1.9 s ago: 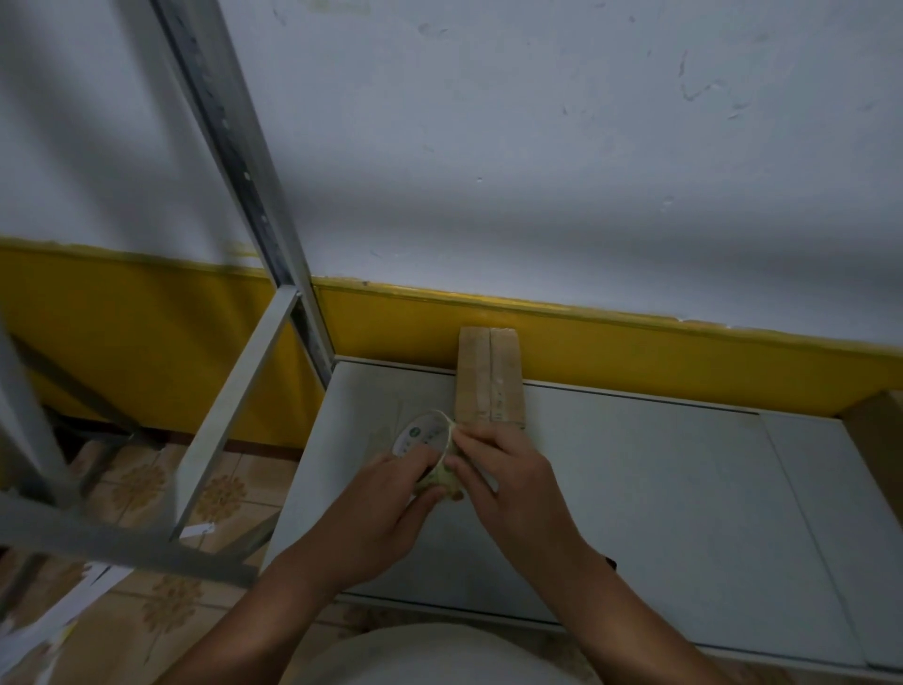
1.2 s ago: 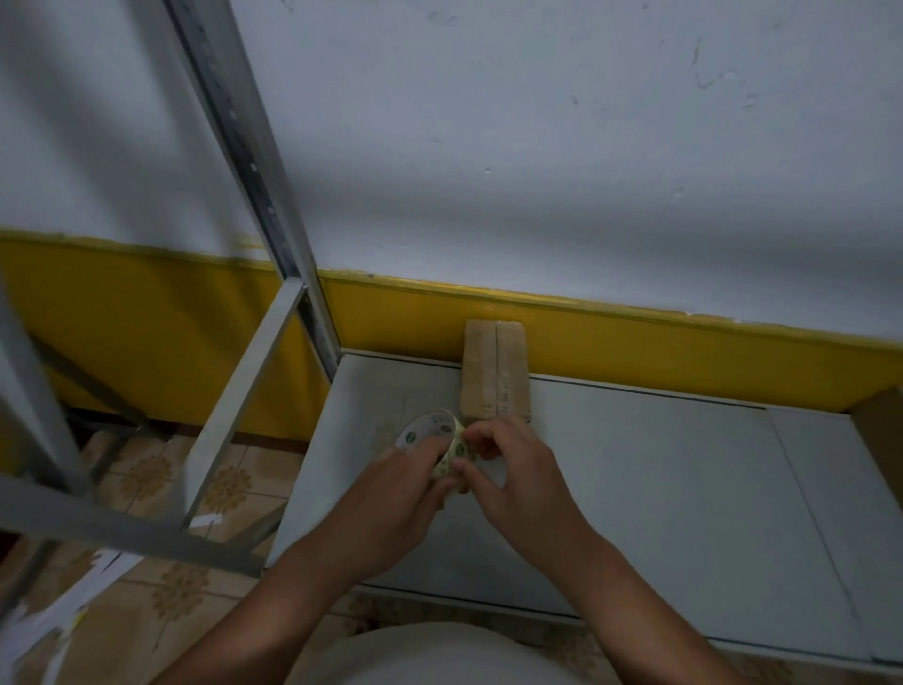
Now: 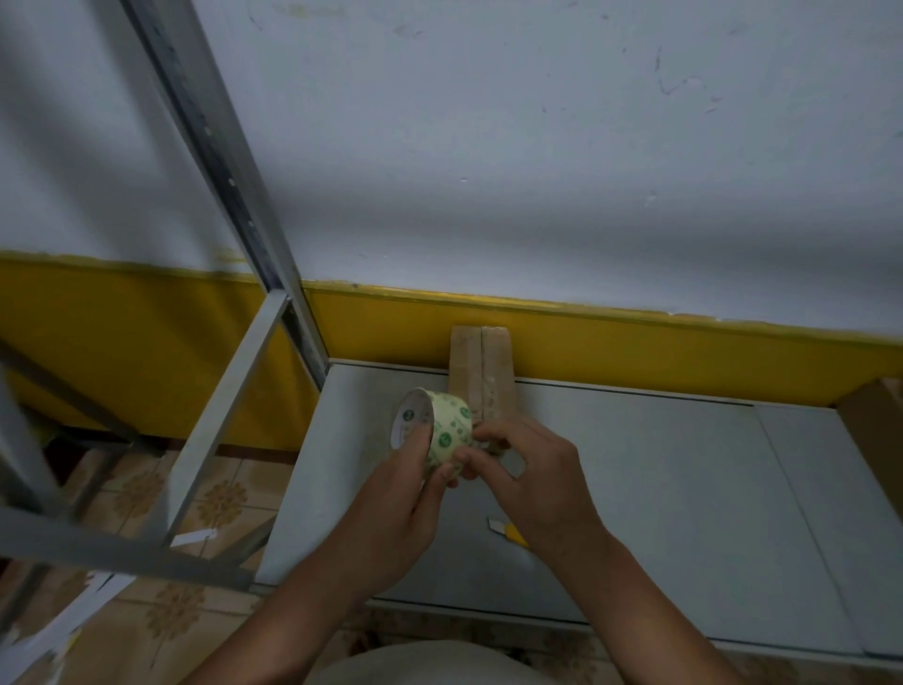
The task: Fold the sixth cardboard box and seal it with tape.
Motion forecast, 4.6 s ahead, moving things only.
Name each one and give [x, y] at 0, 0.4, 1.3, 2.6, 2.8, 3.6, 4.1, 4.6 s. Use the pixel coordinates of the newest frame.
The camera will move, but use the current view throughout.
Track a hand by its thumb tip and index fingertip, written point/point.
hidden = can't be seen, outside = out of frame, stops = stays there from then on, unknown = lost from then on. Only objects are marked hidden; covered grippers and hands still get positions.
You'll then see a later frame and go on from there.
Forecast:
left hand: [453, 464]/[462, 442] [457, 464]/[455, 427] [453, 454]/[451, 425] [447, 464]/[451, 443] [450, 463]/[444, 426] [447, 460]/[453, 447] [454, 450]/[456, 432] [453, 445]/[455, 429]
right hand: [463, 452]/[473, 435] [467, 454]/[478, 429] [461, 444]/[466, 414] [479, 433]/[473, 438] [470, 439]/[466, 417] [470, 429]/[466, 428] [468, 423]/[462, 407] [466, 420]/[460, 413]

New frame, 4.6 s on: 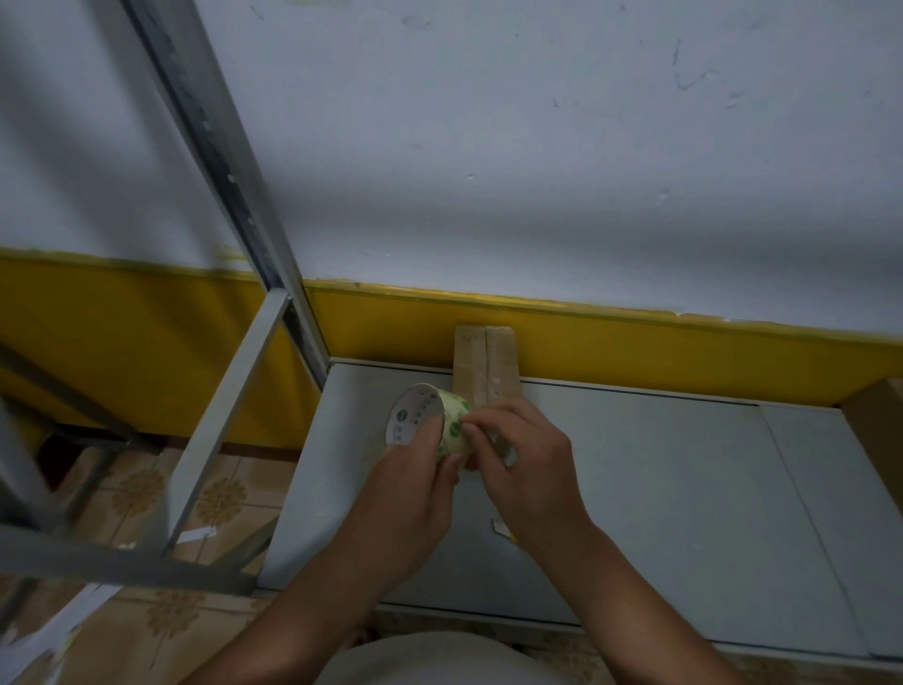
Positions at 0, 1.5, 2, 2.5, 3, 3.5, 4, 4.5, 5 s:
roll of clear tape with green-printed core: [430, 422] [443, 427] [436, 441] [447, 454] [443, 446] [453, 458] [458, 482] [451, 478] [460, 493]
left hand: [462, 451]/[463, 434] [479, 457]/[489, 440] [468, 472]/[476, 457] [477, 489]/[489, 475] [469, 480]/[480, 471] [477, 483]/[493, 476] [470, 465]/[492, 475] [465, 455]/[480, 473] [463, 447]/[475, 474]
right hand: [475, 426]/[469, 418] [491, 424]/[484, 397] [471, 446]/[474, 440] [483, 445]/[489, 461] [473, 451]/[488, 429] [479, 449]/[485, 435] [485, 446]/[520, 442] [482, 457]/[516, 432] [490, 443]/[533, 433]

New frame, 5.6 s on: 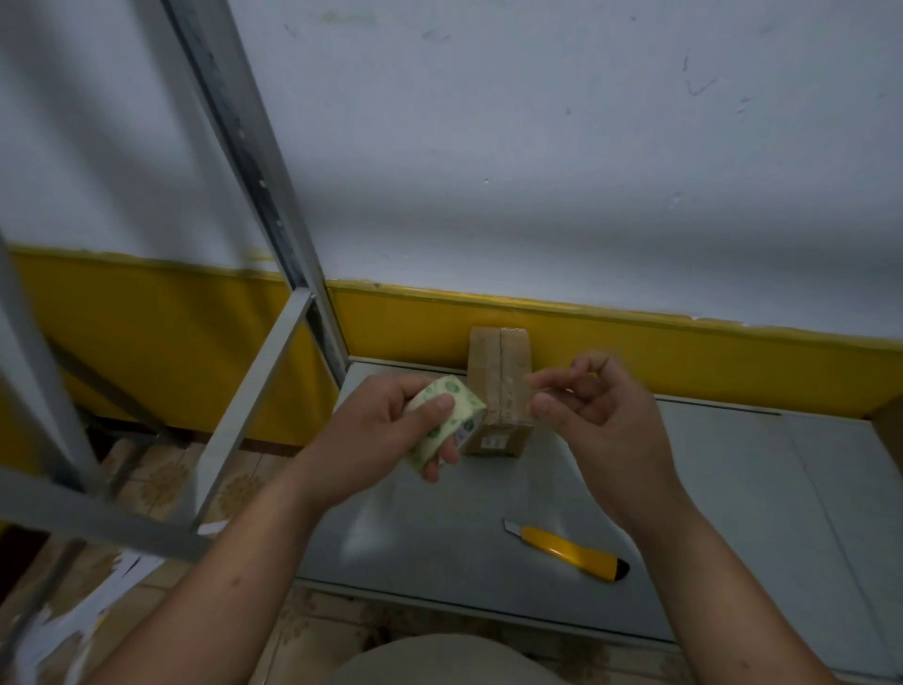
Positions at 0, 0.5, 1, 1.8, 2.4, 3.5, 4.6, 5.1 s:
roll of clear tape with green-printed core: [446, 419] [451, 427] [449, 409] [470, 430] [465, 432] [466, 420] stops
left hand: [445, 395]/[462, 413] [473, 440]/[479, 418] [465, 418]/[474, 398] [491, 451]/[506, 419] [486, 452]/[506, 434] [491, 459]/[485, 425] [486, 465]/[499, 447] [491, 470]/[498, 457]
right hand: [541, 402]/[565, 381] [519, 428]/[540, 418] [457, 458]/[482, 445] [481, 431]/[479, 388] [496, 436]/[491, 410] [522, 408]/[518, 415] [520, 410]/[522, 416] [519, 419]/[524, 442]

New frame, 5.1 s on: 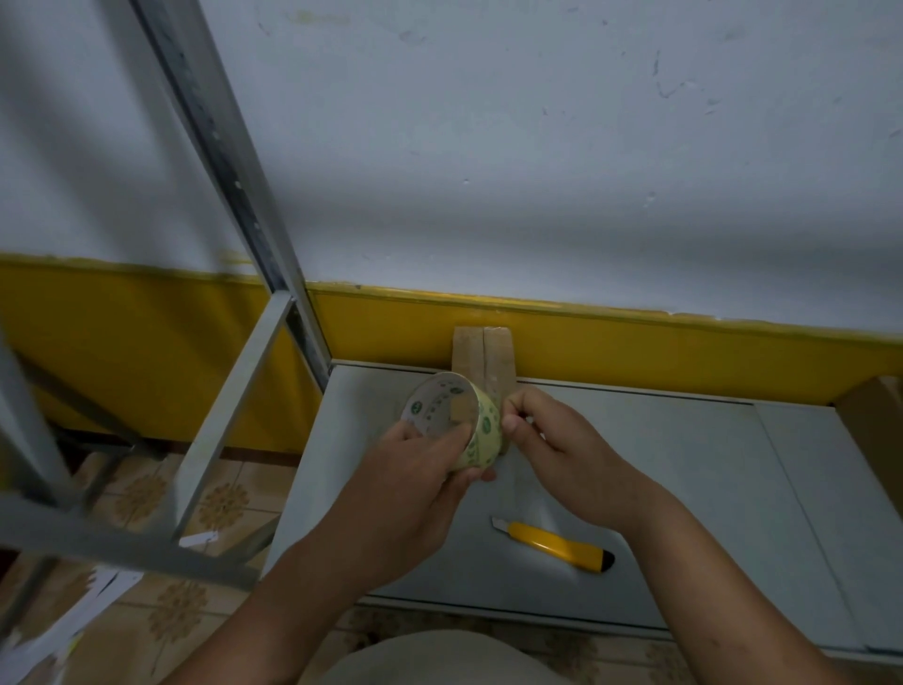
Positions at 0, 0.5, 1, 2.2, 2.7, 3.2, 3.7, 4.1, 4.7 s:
roll of clear tape with green-printed core: [451, 422] [449, 416] [447, 412] [454, 415] [446, 432] [438, 450] [469, 474] [455, 476] [472, 507]
left hand: [478, 468]/[485, 454] [471, 457]/[483, 438] [475, 449]/[477, 433] [490, 449]/[487, 414] [490, 487]/[481, 452] [475, 478]/[477, 458] [500, 496]/[489, 499] [494, 513]/[473, 507] [499, 508]/[475, 542]
right hand: [504, 416]/[509, 439] [502, 418]/[497, 395] [503, 403]/[493, 419] [501, 414]/[505, 414] [499, 431]/[492, 436] [486, 456]/[481, 460] [485, 457]/[501, 443] [493, 460]/[506, 450] [489, 470]/[503, 459]

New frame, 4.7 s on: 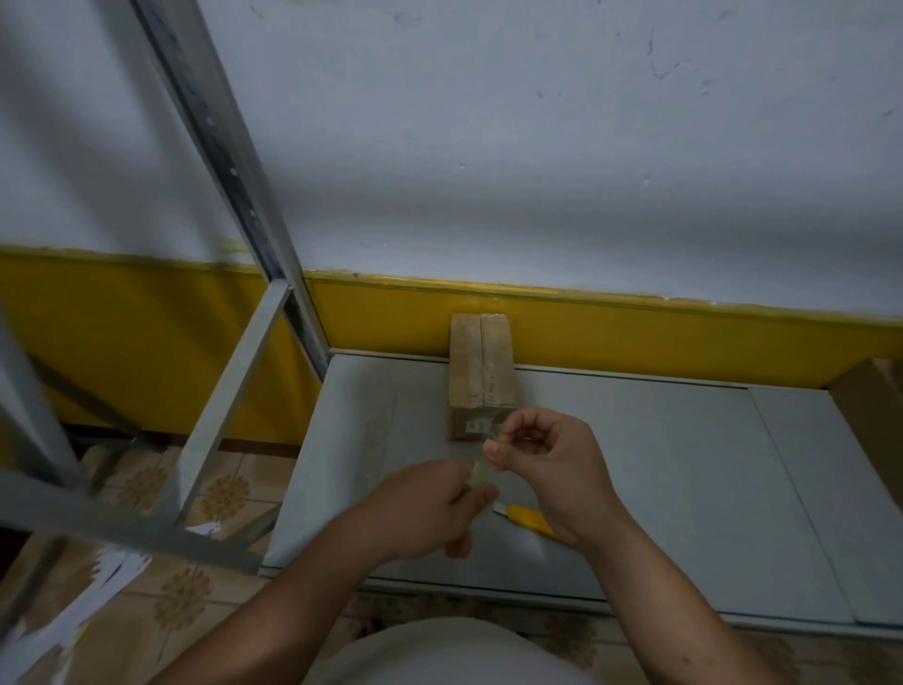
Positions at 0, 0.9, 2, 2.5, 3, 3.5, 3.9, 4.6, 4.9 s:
roll of clear tape with green-printed core: [471, 487] [470, 476] [431, 412] [426, 404] [421, 409] [427, 408] [422, 410] [437, 461] [445, 467]
small brown cardboard box: [483, 377] [483, 377] [483, 377] [483, 377] [483, 377] [483, 377] [479, 366] [469, 376] [459, 374]
left hand: [497, 487]/[474, 521] [489, 450]/[466, 504] [450, 400]/[412, 429] [442, 400]/[410, 420] [449, 404]/[418, 412] [450, 404]/[423, 410] [447, 403]/[419, 415] [458, 429]/[443, 424] [471, 425]/[477, 394]
right hand: [487, 450]/[501, 440] [533, 370]/[544, 356] [532, 400]/[538, 404] [525, 405]/[529, 408] [513, 418]/[515, 418] [507, 404]/[504, 408] [473, 393]/[506, 355] [486, 404]/[497, 356] [490, 396]/[496, 353]

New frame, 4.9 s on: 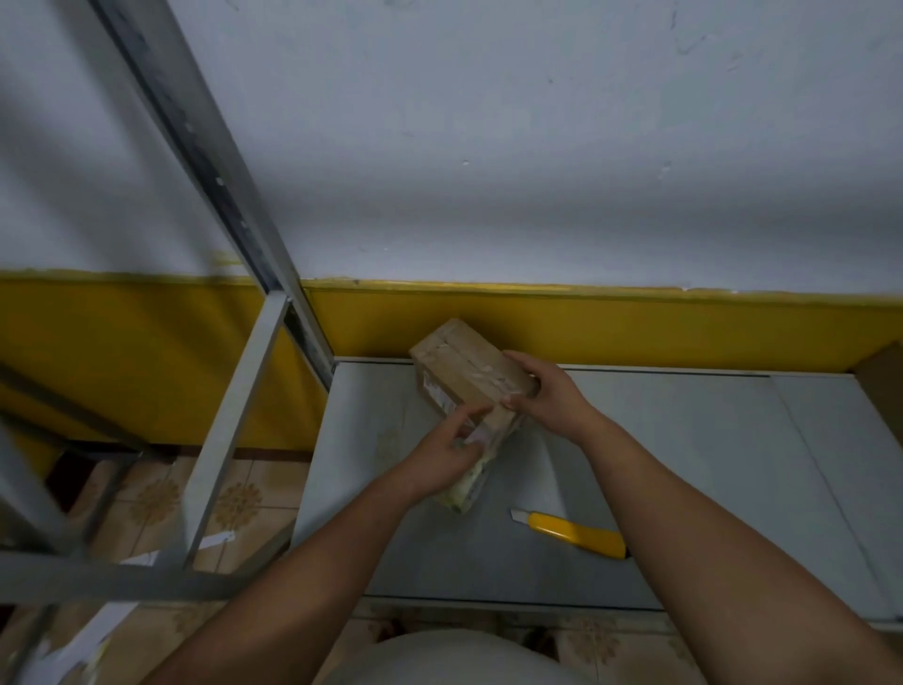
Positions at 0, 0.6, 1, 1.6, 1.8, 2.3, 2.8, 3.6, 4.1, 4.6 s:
roll of clear tape with green-printed core: [463, 482] [461, 484] [461, 485] [452, 485] [452, 485] [447, 483] [444, 492] [413, 479] [399, 472] [399, 478]
yellow utility knife: [573, 532] [568, 535] [534, 458] [500, 441] [492, 443] [552, 515] [543, 526] stops
left hand: [487, 436]/[492, 402] [491, 449]/[495, 409] [493, 451]/[500, 410] [475, 441]/[496, 409] [472, 440]/[495, 411] [463, 437]/[488, 402] [465, 452]/[491, 406] [432, 472]/[451, 418] [423, 514]/[433, 497] [450, 484]/[468, 453]
right hand: [505, 402]/[509, 356] [559, 554]/[567, 535] [536, 463]/[546, 488] [515, 442]/[524, 453] [516, 442]/[520, 452] [553, 525]/[557, 517] [516, 437]/[522, 423] [485, 429]/[502, 415] stops

